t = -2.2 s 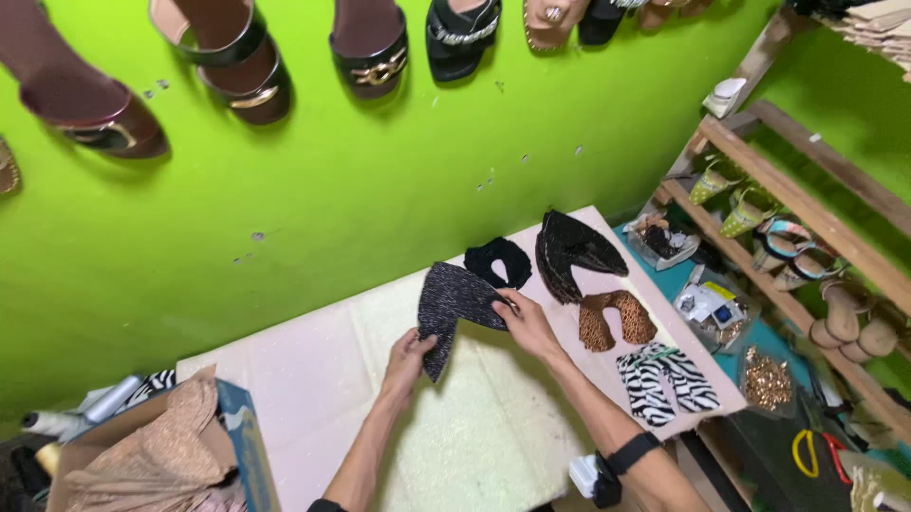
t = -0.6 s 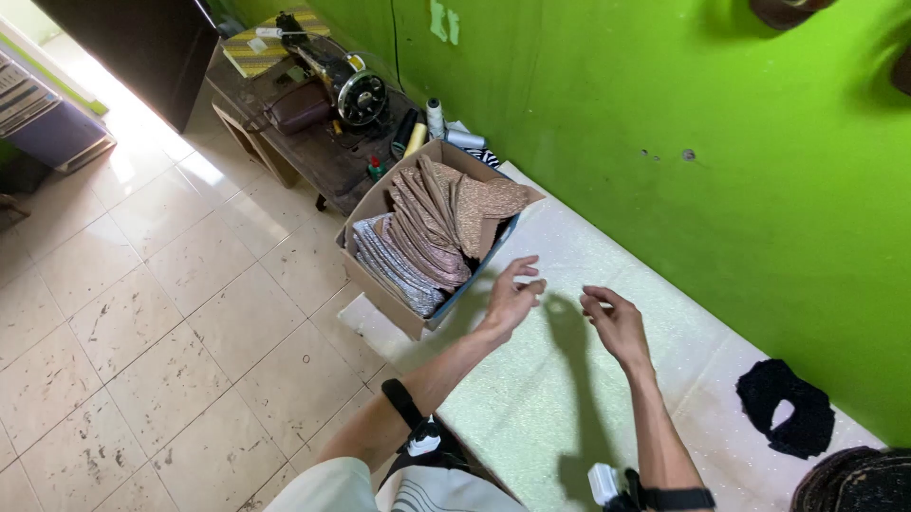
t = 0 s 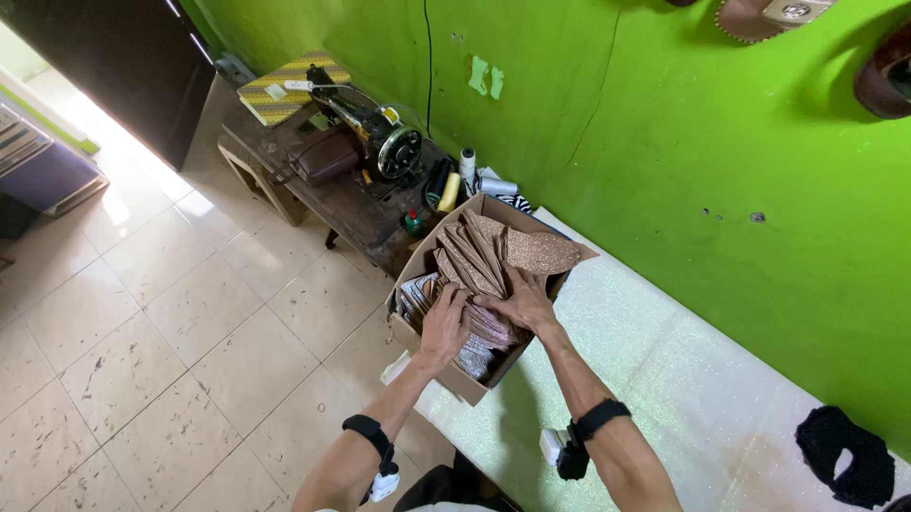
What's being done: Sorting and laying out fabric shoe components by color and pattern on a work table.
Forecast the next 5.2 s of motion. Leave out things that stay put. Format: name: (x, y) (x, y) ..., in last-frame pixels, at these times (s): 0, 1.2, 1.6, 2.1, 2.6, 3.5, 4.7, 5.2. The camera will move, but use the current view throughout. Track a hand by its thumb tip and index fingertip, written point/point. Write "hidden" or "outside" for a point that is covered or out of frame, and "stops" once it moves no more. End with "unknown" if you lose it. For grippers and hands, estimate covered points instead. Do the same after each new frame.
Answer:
large stack of tan glitter fabric pieces: (498, 252) (499, 243) (496, 241) (499, 240) (599, 223) (619, 396) (605, 388) (604, 382)
left hand: (465, 313)/(467, 293) (464, 310)/(462, 289) (464, 310)/(465, 287) (465, 304)/(463, 289) (577, 254)/(563, 220) (561, 387)/(553, 354) (581, 386)/(567, 387) (581, 387)/(581, 396)
right hand: (475, 301)/(508, 261) (475, 309)/(483, 250) (478, 301)/(477, 253) (496, 282)/(488, 241) (584, 282)/(578, 237) (653, 446)/(673, 438) (636, 447)/(641, 441) (635, 459)/(627, 445)

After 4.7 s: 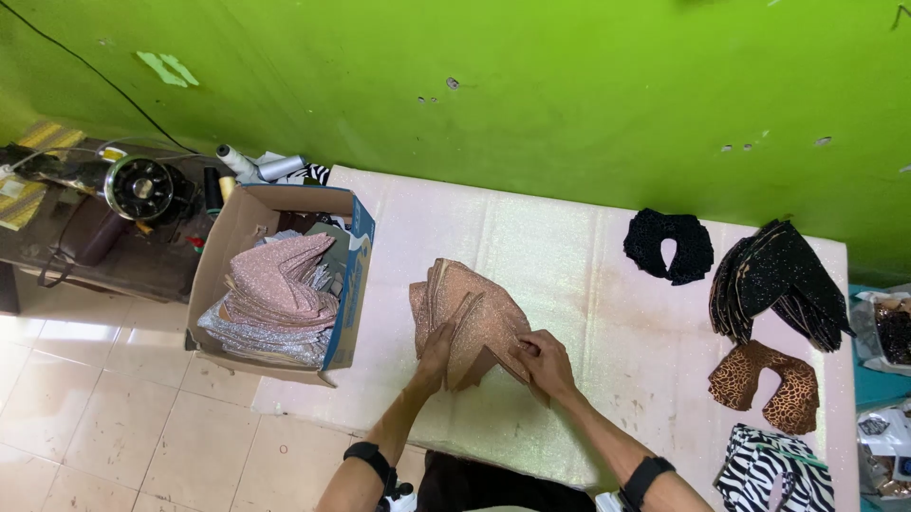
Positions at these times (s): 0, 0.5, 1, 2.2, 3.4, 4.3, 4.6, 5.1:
tan glitter V-shaped fabric piece: (487, 330) (490, 346) (487, 334) (603, 323) hidden hidden hidden hidden
tan glitter V-shaped fabric piece: hidden hidden hidden (507, 341) (602, 315) stops
left hand: (450, 320)/(450, 323) (448, 321)/(461, 326) (453, 322)/(467, 327) (507, 382)/(505, 345) (437, 341)/(419, 329) (421, 331)/(428, 331) (428, 337)/(427, 330) (438, 329)/(429, 321)
right hand: (511, 349)/(518, 340) (518, 358)/(511, 349) (515, 346)/(518, 329) (625, 342)/(647, 327) (528, 319)/(529, 306) (504, 308)/(501, 304) (491, 311)/(500, 297) (490, 306)/(492, 297)

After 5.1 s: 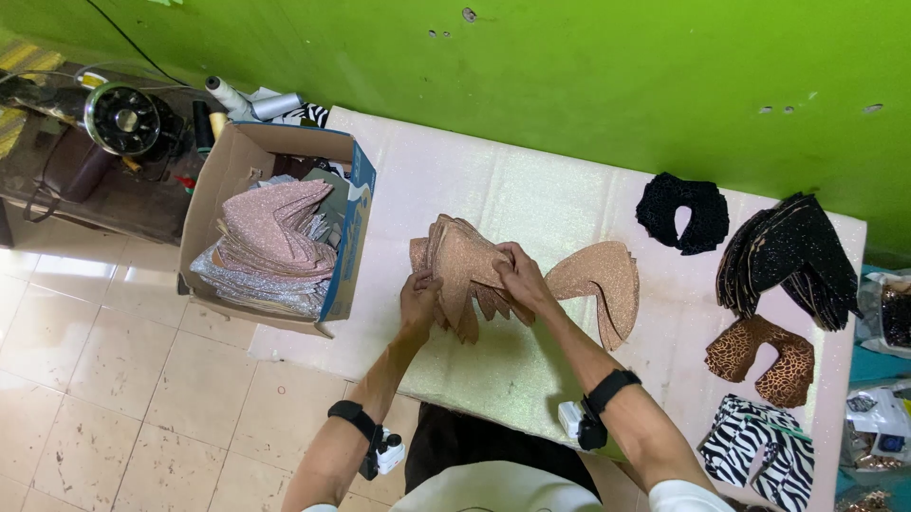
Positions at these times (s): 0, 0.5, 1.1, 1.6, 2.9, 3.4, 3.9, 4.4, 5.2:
bunch of tan glitter V-shaped fabric pieces: (467, 259) (487, 259) (513, 277) (528, 297) (535, 291) (538, 299) (594, 272) (608, 283) (608, 283)
left hand: (440, 281)/(431, 273) (467, 265)/(448, 256) (506, 270)/(526, 287) (531, 277)/(542, 307) (529, 262)/(539, 275) (540, 313)/(541, 323) (449, 290)/(439, 282) (434, 298)/(431, 294) (440, 281)/(444, 278)
right hand: (494, 260)/(496, 251) (529, 266)/(516, 255) (534, 294)/(537, 294) (552, 321)/(565, 299) (579, 287)/(557, 303) (563, 298)/(558, 293) (584, 269)/(590, 256) (480, 281)/(500, 261) (510, 267)/(520, 260)

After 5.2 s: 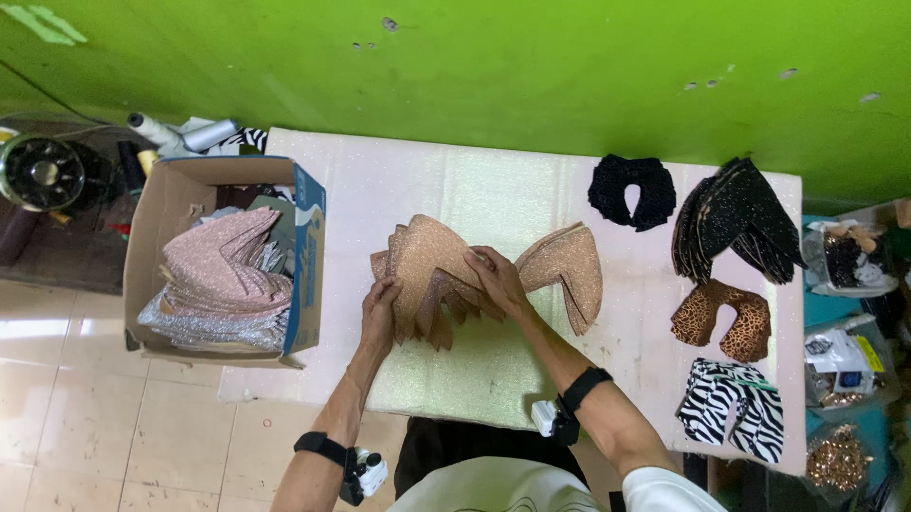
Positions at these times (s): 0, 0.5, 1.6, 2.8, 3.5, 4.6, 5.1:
large stack of tan glitter fabric pieces: (420, 273) (436, 274) (424, 273) (390, 267) (375, 268) (398, 267) (379, 259)
bunch of tan glitter V-shaped fabric pieces: (431, 256) (572, 257) (610, 266) stops
tan glitter U-shaped fabric piece: hidden hidden (440, 262) (502, 200) stops
pink glitter V-shaped fabric piece: (454, 285) (454, 285) hidden hidden (383, 299) (454, 309) (454, 309)
left hand: (398, 284)/(403, 281) (502, 268)/(499, 258) (402, 295)/(402, 277) (390, 302)/(359, 263) (387, 324)/(396, 303) (396, 291)/(376, 269) (382, 269)/(385, 270)
right hand: (466, 261)/(476, 251) (595, 269)/(613, 263) (490, 277)/(504, 252) (422, 301)/(432, 284) (446, 303)/(449, 288) (443, 295)/(450, 285) (437, 269)/(450, 261)

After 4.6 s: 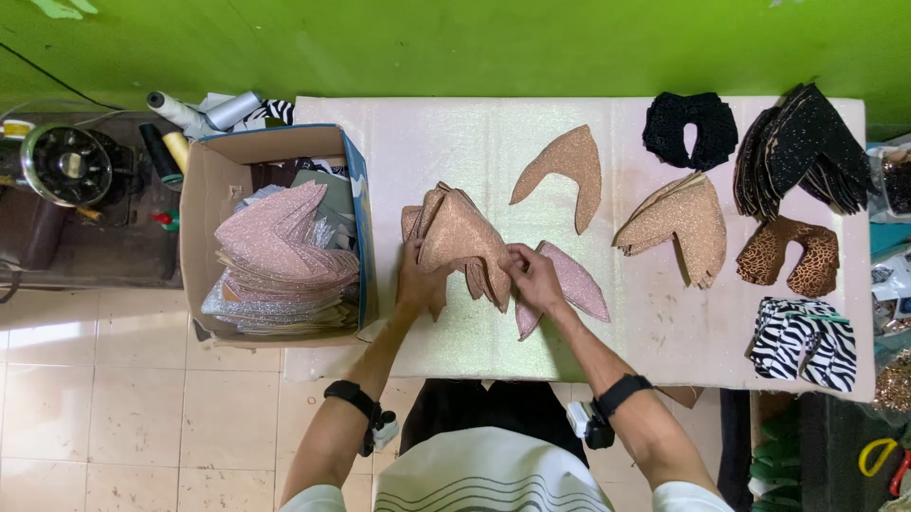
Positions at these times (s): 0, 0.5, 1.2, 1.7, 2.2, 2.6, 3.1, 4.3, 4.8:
large stack of tan glitter fabric pieces: (455, 239) (436, 231) (445, 240) (437, 228) (444, 235) (439, 233) (450, 235) (443, 238) (434, 252)
tan glitter U-shaped fabric piece: (463, 232) (479, 236) (564, 165) (564, 165) (564, 165) (564, 165) (564, 165) hidden hidden
tan glitter U-shaped fabric piece: hidden hidden hidden (467, 263) (484, 284) (471, 269) (471, 246) (564, 158) (564, 158)
left hand: (455, 264)/(430, 243) (444, 242)/(440, 243) (439, 270)/(422, 248) (455, 265)/(447, 252) (430, 259)/(414, 235) (425, 263)/(417, 243) (461, 250)/(443, 234) (415, 240)/(415, 235) (407, 235)/(410, 223)
right hand: (503, 265)/(507, 254) (501, 238)/(507, 229) (546, 194)/(544, 189) (493, 269)/(492, 256) (510, 286)/(507, 281) (500, 277)/(500, 265) (499, 258)/(495, 241) (515, 233)/(508, 224) (475, 227)/(476, 228)

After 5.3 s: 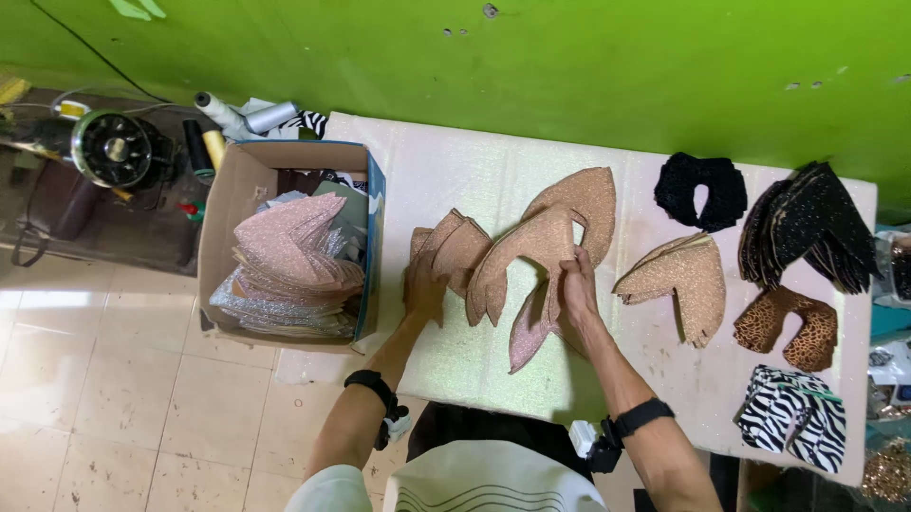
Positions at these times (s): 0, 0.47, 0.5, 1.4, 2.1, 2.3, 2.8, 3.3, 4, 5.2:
bunch of tan glitter U-shaped fabric pieces: (532, 245) (498, 252) (498, 251) (587, 194) (600, 193) (600, 193) hidden hidden hidden hidden
bunch of tan glitter U-shaped fabric pieces: hidden hidden hidden (456, 238) (494, 239) (504, 227) (585, 197) (583, 190) (583, 190) hidden
bunch of tan glitter U-shaped fabric pieces: hidden hidden hidden hidden hidden hidden (463, 250) (463, 259) (463, 251) (588, 183)
left hand: (445, 275)/(431, 252) (463, 268)/(458, 255) (465, 268)/(459, 256) (435, 260)/(416, 236) (449, 247)/(447, 248) (435, 248)/(442, 248) (438, 281)/(420, 257) (433, 281)/(428, 271) (420, 249)/(458, 254) (545, 192)/(544, 180)
right hand: (565, 265)/(561, 249) (512, 263)/(528, 243) (510, 262)/(529, 241) (611, 207)/(603, 208) (524, 260)/(525, 249) (538, 242)/(528, 237) (611, 225)/(625, 219) (491, 285)/(504, 268) (490, 287)/(488, 270) (581, 221)/(631, 192)

